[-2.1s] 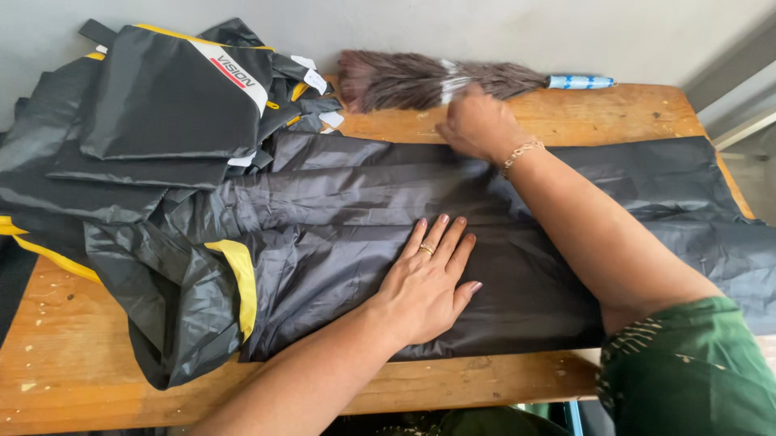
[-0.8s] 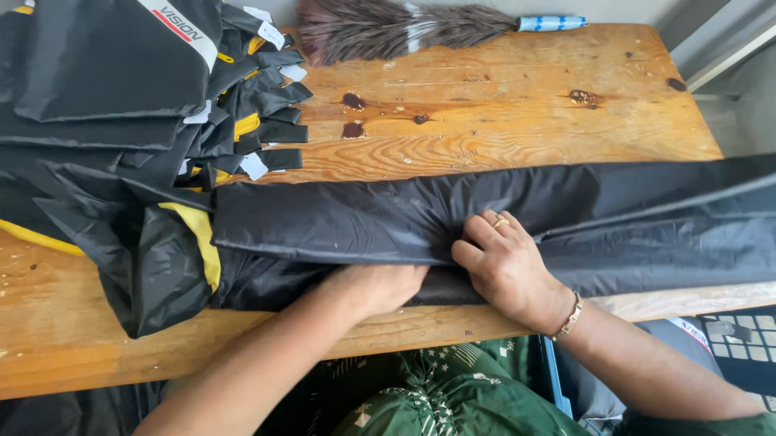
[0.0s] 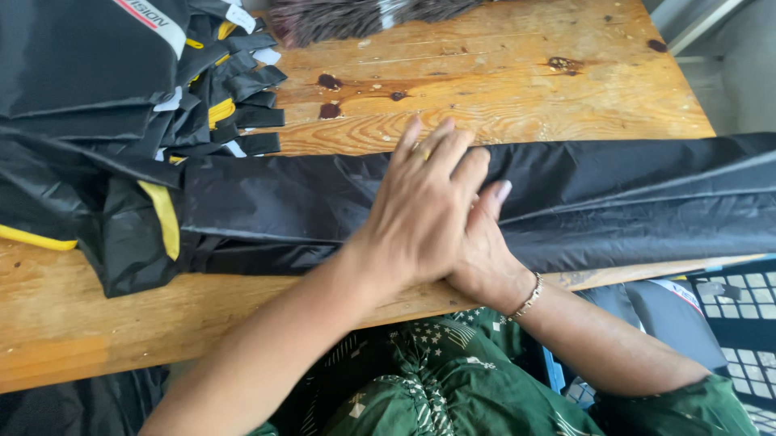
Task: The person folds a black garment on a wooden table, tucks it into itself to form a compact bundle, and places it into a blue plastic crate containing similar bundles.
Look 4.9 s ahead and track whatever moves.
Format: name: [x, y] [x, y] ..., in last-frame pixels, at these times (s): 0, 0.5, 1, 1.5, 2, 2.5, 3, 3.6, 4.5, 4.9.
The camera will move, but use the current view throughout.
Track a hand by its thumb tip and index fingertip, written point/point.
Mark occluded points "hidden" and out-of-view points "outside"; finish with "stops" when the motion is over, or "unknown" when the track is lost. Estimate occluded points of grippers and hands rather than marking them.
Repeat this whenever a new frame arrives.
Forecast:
black raincoat with yellow trim: [449, 208] [452, 198] [450, 198] [443, 206] [422, 212] [386, 229] [395, 235] [402, 233] [443, 206] [448, 192]
left hand: [503, 197]/[486, 165] [446, 180]/[451, 150] [439, 191]/[451, 157] [440, 229]/[425, 156] [459, 221]/[421, 173] [474, 207]/[458, 143] [450, 247]/[419, 178] [391, 325]/[383, 211] [316, 255]/[320, 226] [404, 214]/[401, 187]
right hand: [422, 253]/[429, 236] [399, 292]/[404, 243] [471, 253]/[488, 212] [404, 236]/[428, 163] [480, 234]/[517, 175] [528, 209]/[567, 163] [504, 225]/[512, 168] [424, 247]/[430, 185] [343, 302]/[365, 222] [373, 261]/[368, 217]

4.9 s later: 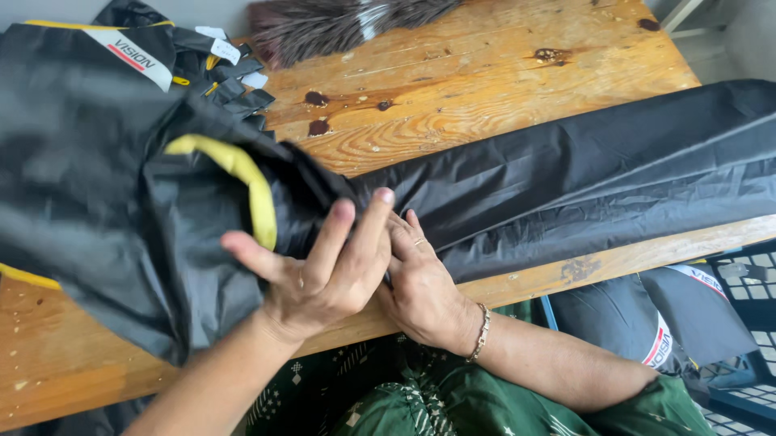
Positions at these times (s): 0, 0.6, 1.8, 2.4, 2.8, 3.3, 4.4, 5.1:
black raincoat with yellow trim: [436, 206] [490, 196] [508, 184] [497, 189] [486, 194] [485, 196] [475, 207] [479, 205]
left hand: [393, 233]/[386, 207] [369, 101]/[360, 102] [438, 191]/[393, 115] [424, 199]/[397, 135] [421, 177]/[397, 114] [424, 194]/[408, 145] [418, 162]/[397, 166] [441, 189]/[424, 151]
right hand: [371, 279]/[362, 237] [405, 251]/[384, 235] [371, 294]/[365, 296] [448, 174]/[480, 138] [421, 172]/[449, 104] [448, 216]/[472, 165] [477, 119]/[512, 116] [458, 240]/[486, 225]

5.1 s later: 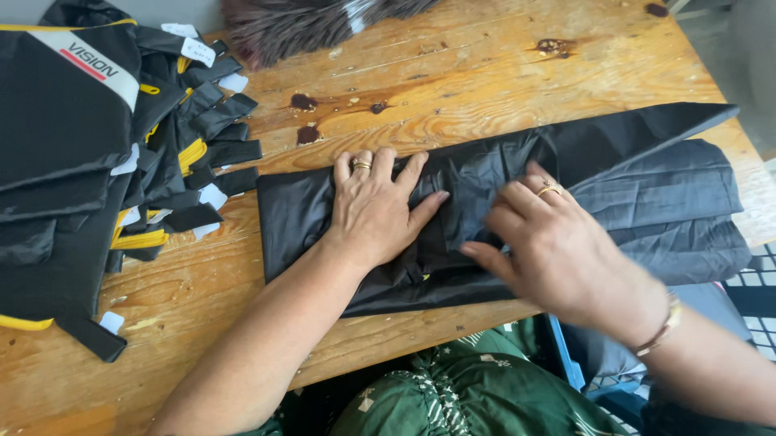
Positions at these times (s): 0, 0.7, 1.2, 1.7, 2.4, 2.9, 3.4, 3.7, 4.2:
black raincoat with yellow trim: [485, 218] [441, 178] [433, 174] [427, 181] [435, 177] [434, 184] [440, 191] [448, 183] [445, 192]
left hand: [444, 201]/[423, 158] [414, 130]/[385, 126] [433, 115]/[426, 110] [450, 161]/[438, 129] [453, 157]/[434, 137] [444, 142]/[431, 128] [471, 169]/[451, 131] [462, 155]/[454, 126] [467, 165]/[460, 131]
right hand: [465, 259]/[493, 242] [417, 234]/[450, 192] [432, 251]/[446, 232] [472, 188]/[474, 165] [437, 256]/[407, 217] [455, 252]/[440, 219] [504, 232]/[486, 211] [515, 230]/[507, 216] [486, 251]/[490, 245]

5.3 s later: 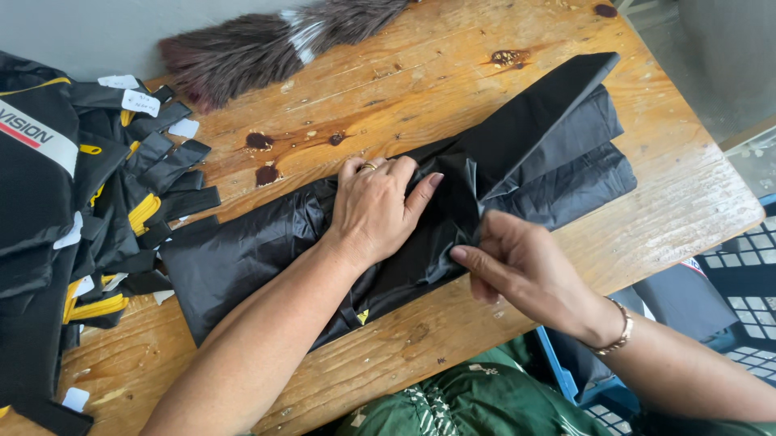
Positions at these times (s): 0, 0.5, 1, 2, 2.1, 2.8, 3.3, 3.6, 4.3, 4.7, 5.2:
black raincoat with yellow trim: [406, 224] [401, 221] [410, 225] [410, 229] [408, 229] [410, 223] [346, 241] [334, 243] [315, 253] [336, 245] [346, 255]
left hand: [438, 187]/[412, 186] [464, 227]/[435, 160] [465, 226]/[444, 183] [459, 216]/[436, 183] [455, 215]/[436, 182] [458, 210]/[433, 182] [429, 205]/[412, 169] [367, 157]/[385, 125] [266, 231]/[289, 212] [339, 205]/[340, 204] [350, 192]/[309, 145]
right hand: [458, 261]/[475, 274] [467, 246]/[484, 239] [493, 235]/[479, 211] [535, 227]/[506, 200] [525, 209]/[546, 193] [474, 180]/[514, 145] [413, 256]/[407, 220] [404, 245]/[375, 217] [414, 249]/[377, 220] [437, 287]/[361, 242] [405, 334]/[346, 280]

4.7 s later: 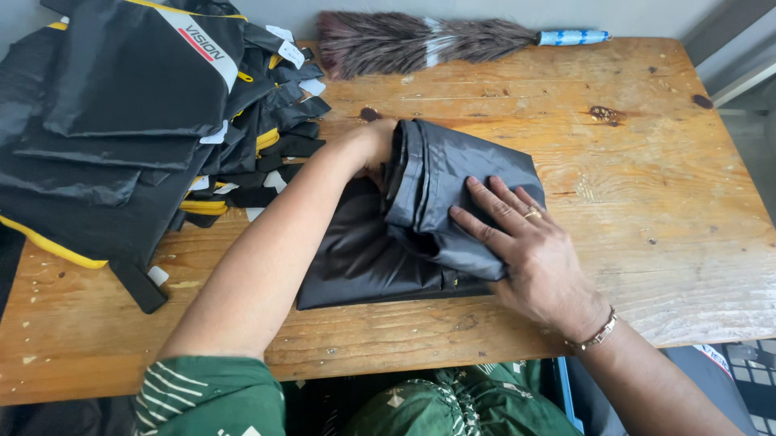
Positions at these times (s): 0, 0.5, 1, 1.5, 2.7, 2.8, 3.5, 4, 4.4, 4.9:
black raincoat with yellow trim: [418, 218] [428, 228] [434, 201] [431, 218] [441, 250] [439, 251] [451, 239] [450, 244] [457, 230] [442, 223]
left hand: [427, 188]/[427, 187] [465, 169]/[416, 130] [406, 159]/[376, 147] [375, 193]/[387, 184] [363, 310]/[414, 247] [353, 321]/[413, 251] [397, 318]/[408, 255] [403, 336]/[406, 269] [424, 270]/[395, 241] [393, 206]/[353, 179]
right hand: [503, 281]/[454, 217] [457, 316]/[424, 248] [409, 337]/[415, 249] [484, 304]/[441, 275] [509, 398]/[475, 266] [513, 394]/[476, 265] [565, 383]/[503, 257] [542, 332]/[509, 288] [509, 248]/[510, 230] [471, 210]/[506, 154]

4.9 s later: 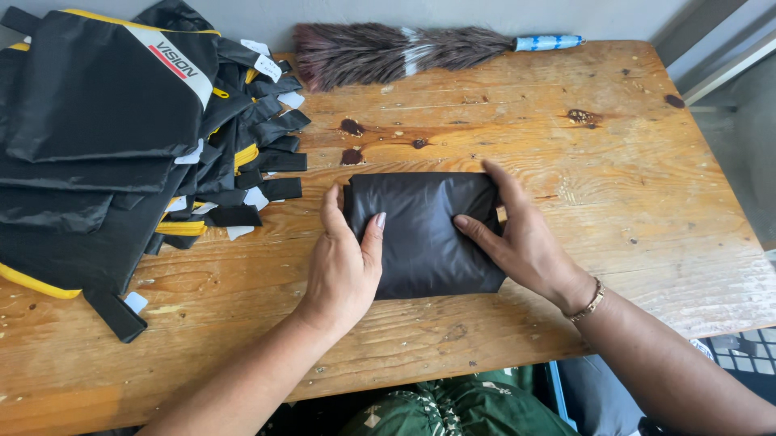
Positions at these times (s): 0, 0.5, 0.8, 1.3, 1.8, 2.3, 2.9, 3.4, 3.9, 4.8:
black raincoat with yellow trim: [427, 235] [426, 232] [423, 228] [422, 205] [423, 216] [434, 250] [466, 203] [499, 181] [537, 180] [476, 240]
black VISION pouch with yellow zipper: [112, 88] [112, 88] [112, 88] [112, 88] [112, 88] [112, 88] [87, 80] [294, 104] [361, 159] [365, 152]
left hand: [377, 220]/[336, 195] [374, 213]/[342, 189] [380, 214]/[344, 203] [408, 193]/[350, 175] [420, 259]/[344, 144] [390, 166]/[379, 200] [184, 82]/[179, 80] [253, 132]/[264, 133] [386, 199]/[387, 186] [398, 186]/[394, 191]
right hand: [454, 221]/[487, 163] [437, 188]/[464, 190] [428, 195]/[444, 175] [445, 208]/[484, 159] [442, 266]/[473, 207] [404, 210]/[424, 200] [453, 143]/[478, 158] [496, 116]/[518, 138] [535, 112]/[557, 144] [439, 201]/[453, 163]

